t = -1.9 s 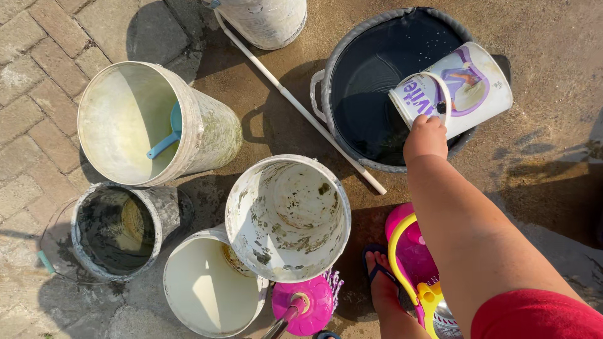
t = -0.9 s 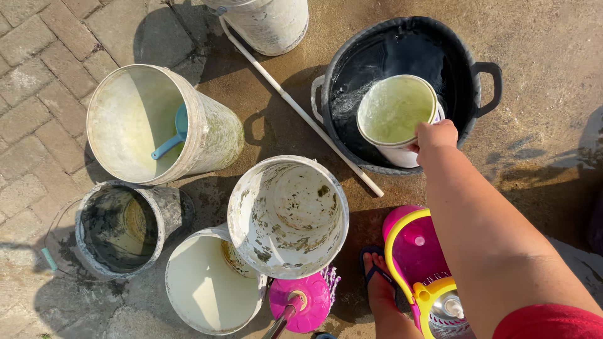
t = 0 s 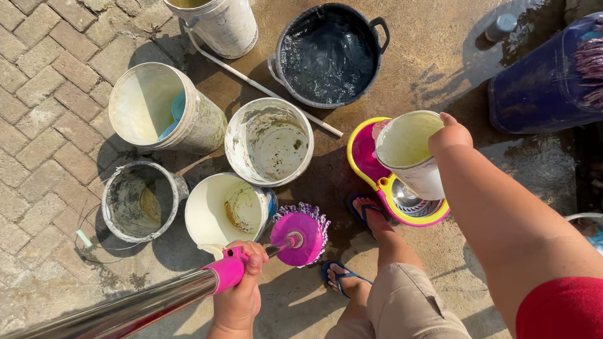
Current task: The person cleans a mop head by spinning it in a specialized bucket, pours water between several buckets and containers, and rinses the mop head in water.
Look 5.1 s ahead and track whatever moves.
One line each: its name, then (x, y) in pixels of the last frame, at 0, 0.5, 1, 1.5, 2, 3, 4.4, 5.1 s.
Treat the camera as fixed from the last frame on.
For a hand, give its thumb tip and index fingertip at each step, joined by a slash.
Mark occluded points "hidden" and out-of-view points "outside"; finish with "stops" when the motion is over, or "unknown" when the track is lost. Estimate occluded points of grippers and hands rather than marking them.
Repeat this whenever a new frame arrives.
small white paint pail with purple label: (413, 153) (442, 194) (458, 200) (464, 204) (466, 204) (331, 189) stops
pink spin mop with steel handle: (231, 269) (249, 299) (280, 302) (290, 304) (282, 317) outside (518, 107) (494, 95)
left hand: (258, 254)/(254, 258) (278, 281)/(272, 285) (311, 279)/(304, 284) (323, 283)/(313, 283) (316, 294)/(305, 294) outside (481, 110)/(422, 77) (394, 145)/(369, 128)
right hand: (440, 142)/(445, 113) (463, 164)/(457, 148) (465, 156)/(455, 144) (463, 150)/(450, 139) (457, 142)/(443, 133) (359, 210)/(361, 195) unknown

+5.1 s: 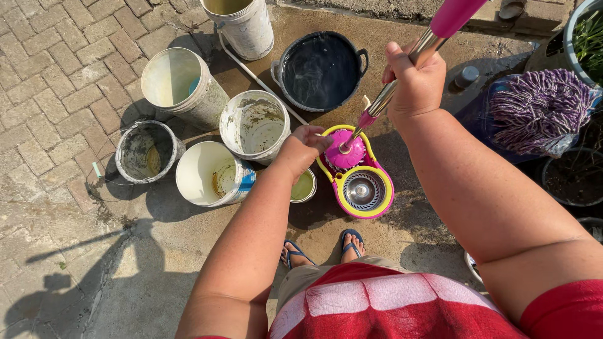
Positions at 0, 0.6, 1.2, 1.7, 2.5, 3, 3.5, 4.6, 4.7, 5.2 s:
pink spin mop with steel handle: (369, 116) (381, 64) (407, 33) (388, 108) (416, 100) (389, 110) (402, 51) (417, 32) (415, 33) (411, 35)
left hand: (331, 143)/(322, 132) (397, 71)/(369, 34) (444, 29)/(424, 34) (396, 90)/(402, 38) (394, 125)/(391, 112) (374, 143)/(374, 128) (394, 101)/(387, 76) (387, 67)/(402, 68) (387, 70)/(399, 76) (386, 74)/(393, 72)
right hand: (391, 49)/(403, 63) (354, 78)/(360, 72) (363, 74)/(368, 56) (402, 46)/(403, 64) (394, 88)/(396, 93) (369, 114)/(370, 115) (375, 57)/(387, 77) (390, 30)/(401, 49) (389, 33)/(399, 50) (387, 26)/(395, 40)

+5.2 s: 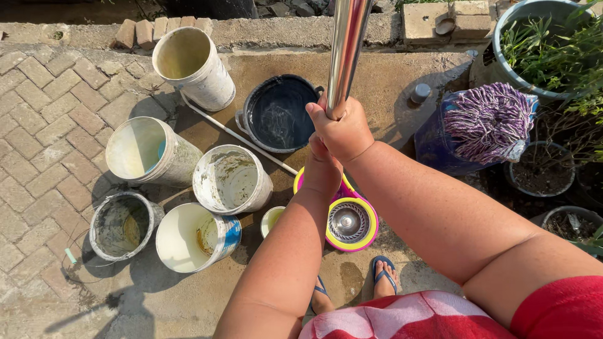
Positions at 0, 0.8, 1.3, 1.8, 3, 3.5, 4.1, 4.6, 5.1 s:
pink spin mop with steel handle: (337, 104) (328, 117) (350, 110) (345, 117) (335, 126) (330, 136) (373, 147) (275, 143) (213, 195)
left hand: (327, 137)/(334, 131) (345, 129)/(326, 105) (326, 132)/(347, 123) (358, 131)/(344, 111) (330, 155)/(326, 145) (302, 199)/(289, 182) (308, 226)/(301, 218) (313, 158)/(301, 155) (213, 177)/(224, 187)
right hand: (309, 107)/(320, 118) (297, 65)/(313, 86) (321, 109)/(334, 121) (331, 69)/(340, 88) (309, 128)/(315, 134) (309, 141)/(315, 146) (350, 143)/(357, 150) (229, 160)/(243, 130) (324, 200)/(323, 188)

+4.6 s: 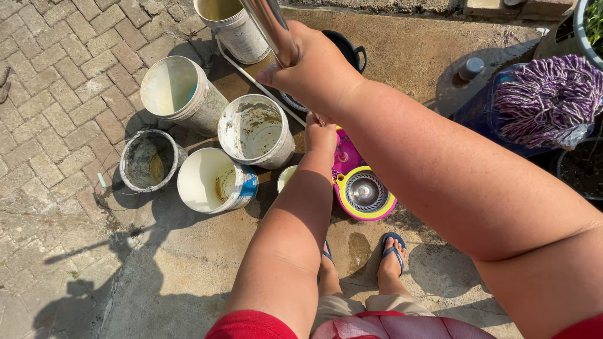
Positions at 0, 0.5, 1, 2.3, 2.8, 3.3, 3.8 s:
pink spin mop with steel handle: (303, 87) (238, 128) (221, 182) (236, 222) (239, 209) (234, 205) (225, 204)
left hand: (339, 112)/(327, 109) (240, 106)/(249, 119) (15, 224)/(56, 234) (176, 275)/(198, 274) (184, 250)/(200, 254) (190, 222)/(171, 231) (220, 222)/(194, 218)
right hand: (260, 81)/(277, 53) (344, 155)/(345, 144) (281, 176)/(282, 162) (269, 174)/(262, 171) (268, 168)/(263, 166) (269, 169)/(262, 160) (287, 186)/(279, 174)

